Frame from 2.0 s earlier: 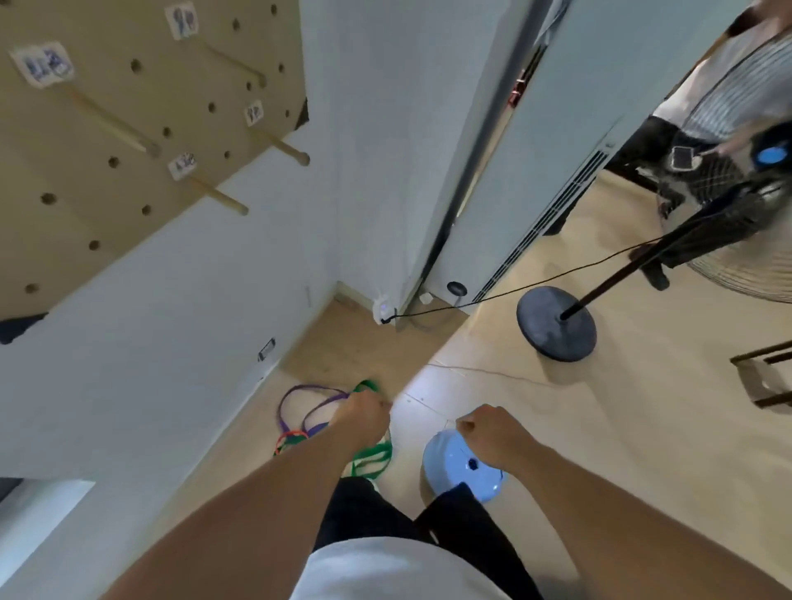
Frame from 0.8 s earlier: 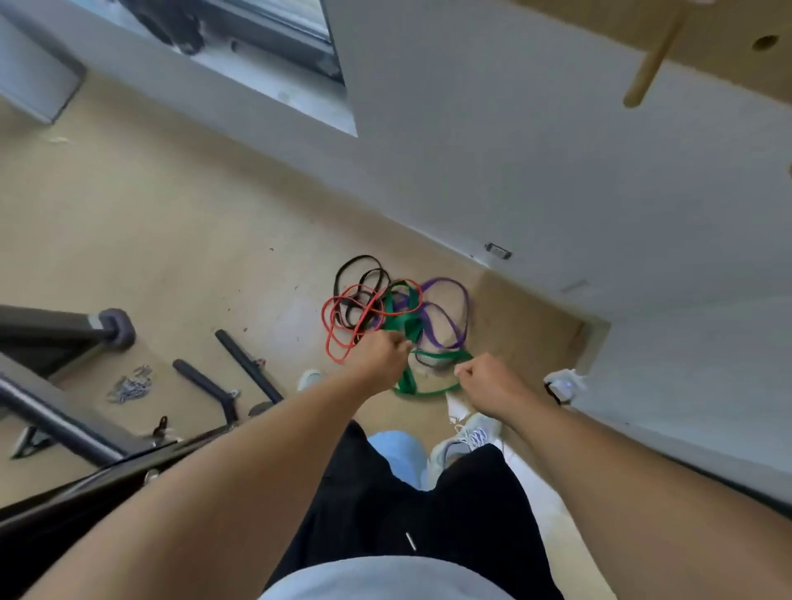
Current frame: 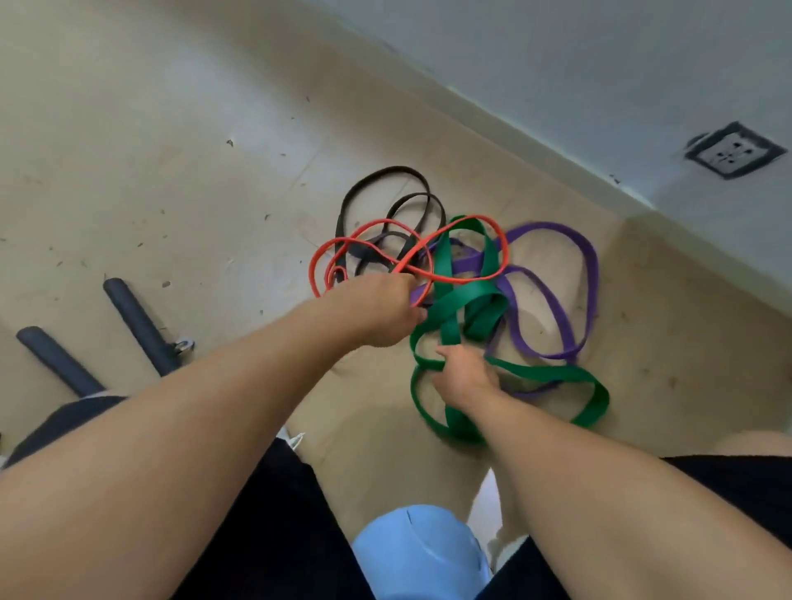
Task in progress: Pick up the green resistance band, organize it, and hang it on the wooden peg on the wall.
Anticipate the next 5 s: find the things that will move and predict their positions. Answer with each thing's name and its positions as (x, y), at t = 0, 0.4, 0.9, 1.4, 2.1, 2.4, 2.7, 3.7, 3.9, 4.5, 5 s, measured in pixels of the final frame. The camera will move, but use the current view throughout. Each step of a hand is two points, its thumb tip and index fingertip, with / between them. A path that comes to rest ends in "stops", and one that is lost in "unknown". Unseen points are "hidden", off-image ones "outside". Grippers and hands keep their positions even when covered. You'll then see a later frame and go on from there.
green resistance band: (468, 332) (467, 338) (509, 394) (575, 366) (603, 332) (560, 304) (614, 241) (599, 280) (640, 292) (587, 270) (716, 251)
thin red-orange resistance band: (394, 260) (413, 311) (379, 327) (380, 286) stops
left hand: (428, 312)/(418, 307) (462, 282)/(458, 253) (487, 391)/(490, 299) (725, 234)/(716, 194) outside outside outside (662, 161)/(605, 138) (646, 205)/(664, 118) (711, 0)/outside (702, 223)/(655, 141)
right hand: (443, 373)/(433, 353) (460, 370)/(455, 362) (498, 347)/(494, 340) (662, 254)/(707, 230) (659, 215)/(650, 191) (522, 258)/(526, 238) (592, 168)/(590, 145) (663, 198)/(681, 144) (646, 218)/(663, 175) (575, 234)/(586, 220) (733, 110)/outside

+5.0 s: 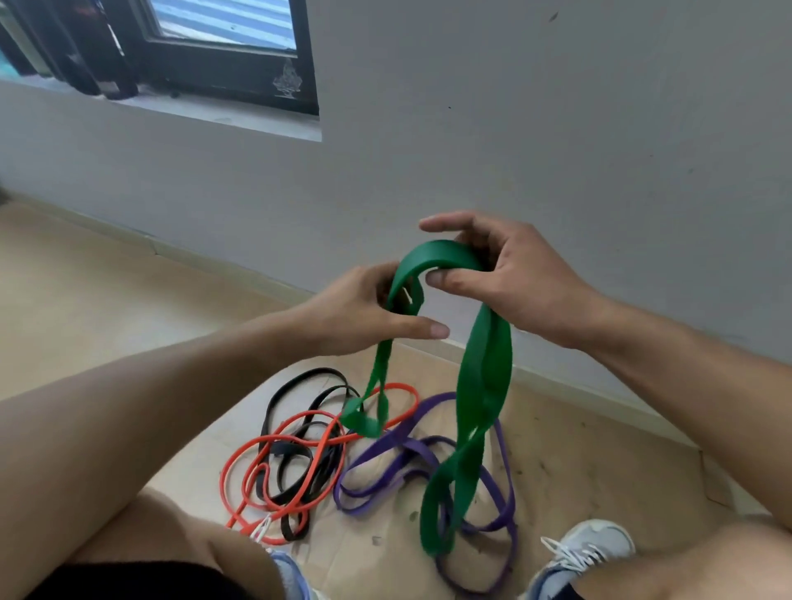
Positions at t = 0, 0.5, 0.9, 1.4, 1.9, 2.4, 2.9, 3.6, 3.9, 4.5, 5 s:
green resistance band: (480, 353) (459, 361) (451, 377) (431, 359) (403, 304) (393, 311) (390, 304) (428, 319) (370, 333) (393, 381) (426, 324)
left hand: (448, 332)/(425, 301) (440, 299)/(428, 281) (405, 275)/(389, 280) (428, 290)/(416, 315) (346, 261)/(346, 274) (307, 265)/(306, 273) (299, 268)/(301, 282) (395, 250)/(396, 277) (427, 273)/(394, 261) (456, 249)/(398, 242) (454, 259)/(402, 251)
right hand: (430, 278)/(423, 231) (445, 306)/(454, 260) (422, 341)/(440, 323) (412, 390)/(415, 345) (454, 350)/(458, 360) (486, 382)/(486, 368) (535, 371)/(515, 349) (408, 354)/(412, 329) (415, 341)/(410, 313) (373, 364)/(377, 340) (372, 359)/(387, 325)

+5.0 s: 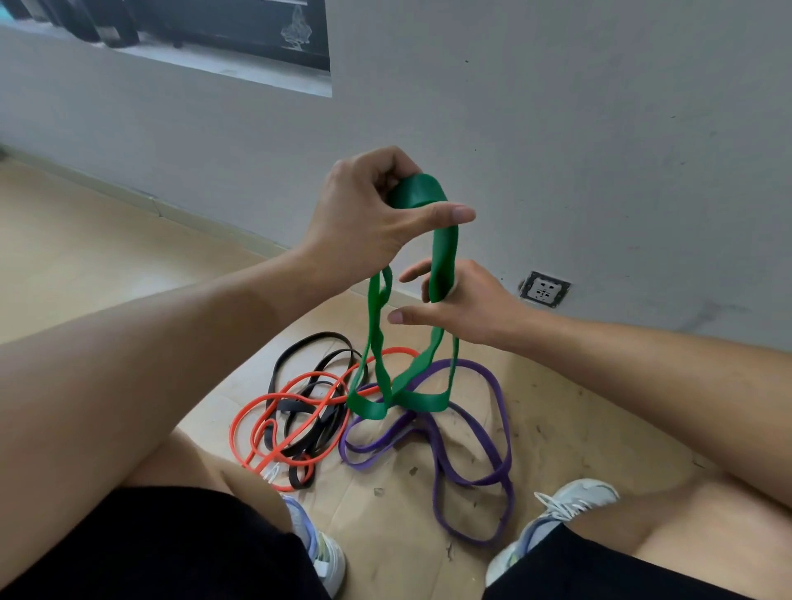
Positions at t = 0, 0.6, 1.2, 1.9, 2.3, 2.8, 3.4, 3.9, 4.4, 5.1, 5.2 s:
green resistance band: (438, 278) (407, 288) (393, 283) (431, 302) (392, 327) (424, 308) (410, 295) (413, 295) (401, 317) (431, 296) (441, 284)
left hand: (471, 208)/(418, 203) (467, 171)/(415, 183) (291, 84)/(299, 125) (434, 346)/(426, 271) (424, 303)/(415, 283) (418, 281)/(409, 261) (406, 285)/(400, 265) (410, 282)/(404, 260) (428, 278)/(420, 256) (457, 248)/(441, 222) (473, 223)/(452, 196)
right hand: (383, 312)/(398, 282) (361, 316)/(382, 303) (401, 338)/(411, 322) (421, 314)/(433, 268) (418, 310)/(428, 258) (425, 332)/(426, 314) (452, 303)/(447, 280) (462, 304)/(462, 278) (424, 299)/(442, 267) (458, 277)/(471, 236) (474, 249)/(492, 215)

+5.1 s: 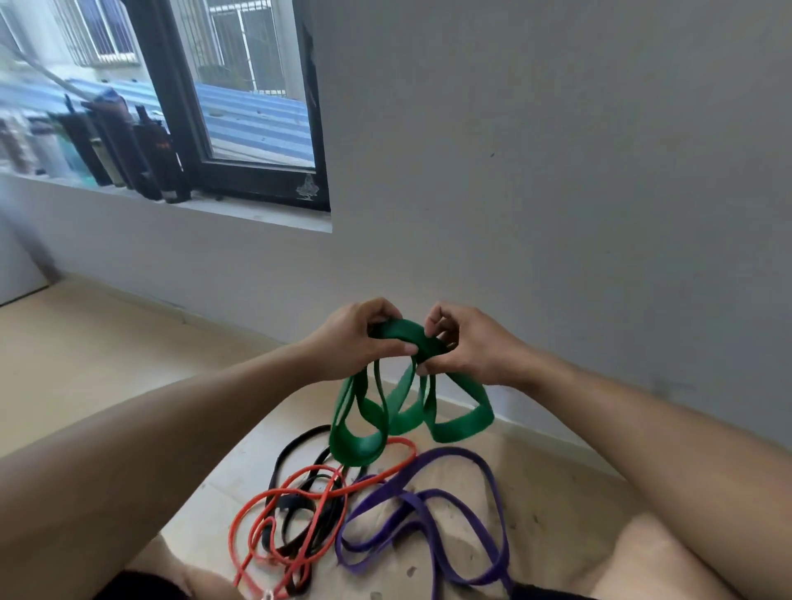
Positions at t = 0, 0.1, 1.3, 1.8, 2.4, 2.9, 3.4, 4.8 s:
green resistance band: (398, 384) (404, 374) (770, 38) outside outside outside outside outside
left hand: (414, 347)/(403, 328) (422, 329)/(409, 310) outside outside outside outside outside outside
right hand: (418, 368)/(425, 337) (427, 347)/(439, 322) outside outside outside outside outside outside

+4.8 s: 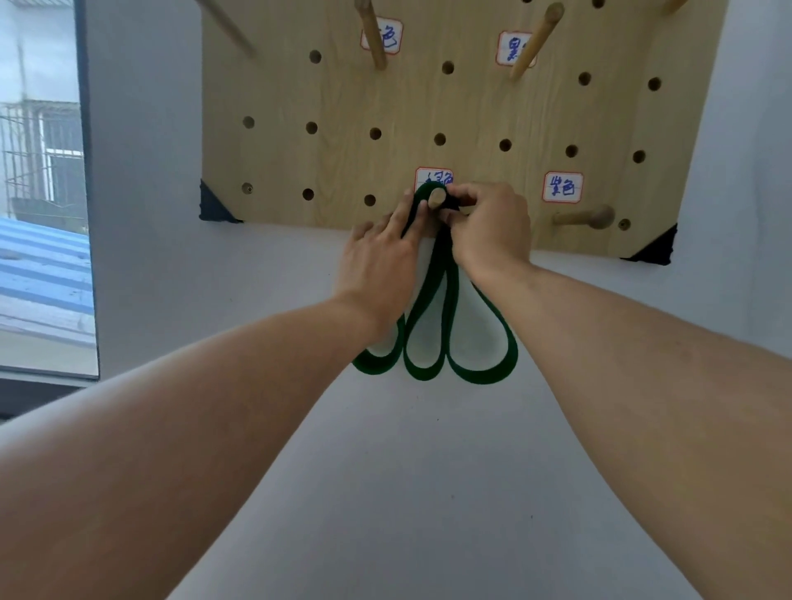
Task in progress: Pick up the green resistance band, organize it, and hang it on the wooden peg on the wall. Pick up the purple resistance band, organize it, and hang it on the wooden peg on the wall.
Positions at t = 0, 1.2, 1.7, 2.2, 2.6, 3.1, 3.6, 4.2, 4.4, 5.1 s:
left hand: (397, 257)/(421, 192) outside unknown
right hand: (450, 206)/(444, 183) outside outside outside outside outside outside outside outside outside

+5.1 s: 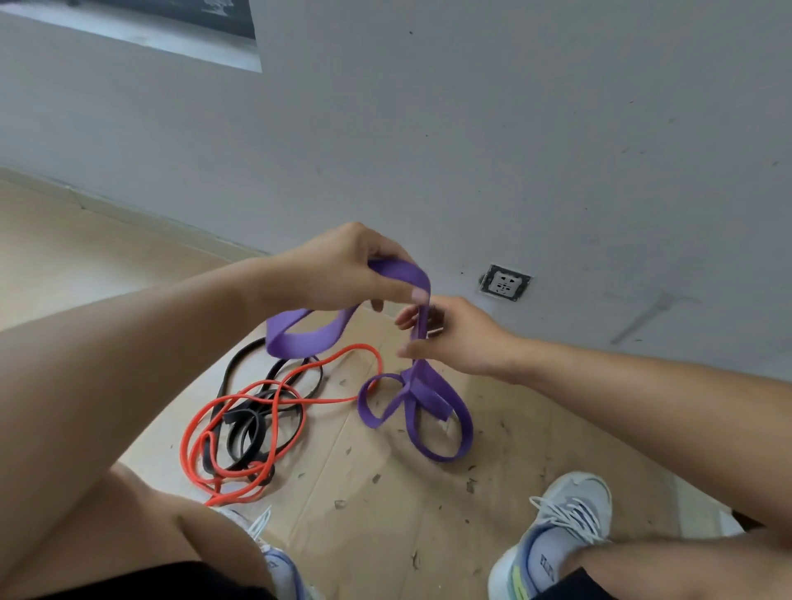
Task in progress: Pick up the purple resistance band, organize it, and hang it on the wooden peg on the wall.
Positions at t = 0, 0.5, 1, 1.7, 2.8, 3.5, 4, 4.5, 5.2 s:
purple resistance band: (415, 353) (427, 332) (401, 343) (398, 347) (434, 225) (422, 227) (399, 294) (349, 274) (368, 252)
left hand: (427, 297)/(420, 288) (397, 267)/(374, 253) (430, 304)/(409, 282) (408, 296)/(390, 252) (450, 260)/(413, 249) (471, 253)/(422, 247) (442, 178)/(412, 186) (290, 167)/(277, 168) (314, 172)/(307, 176)
right hand: (392, 351)/(398, 329) (394, 314)/(427, 319) (419, 338)/(419, 317) (449, 299)/(442, 278) (433, 264)/(446, 242) (424, 314)/(429, 283) (438, 387)/(426, 364) (470, 424)/(465, 409) (525, 326)/(527, 315)

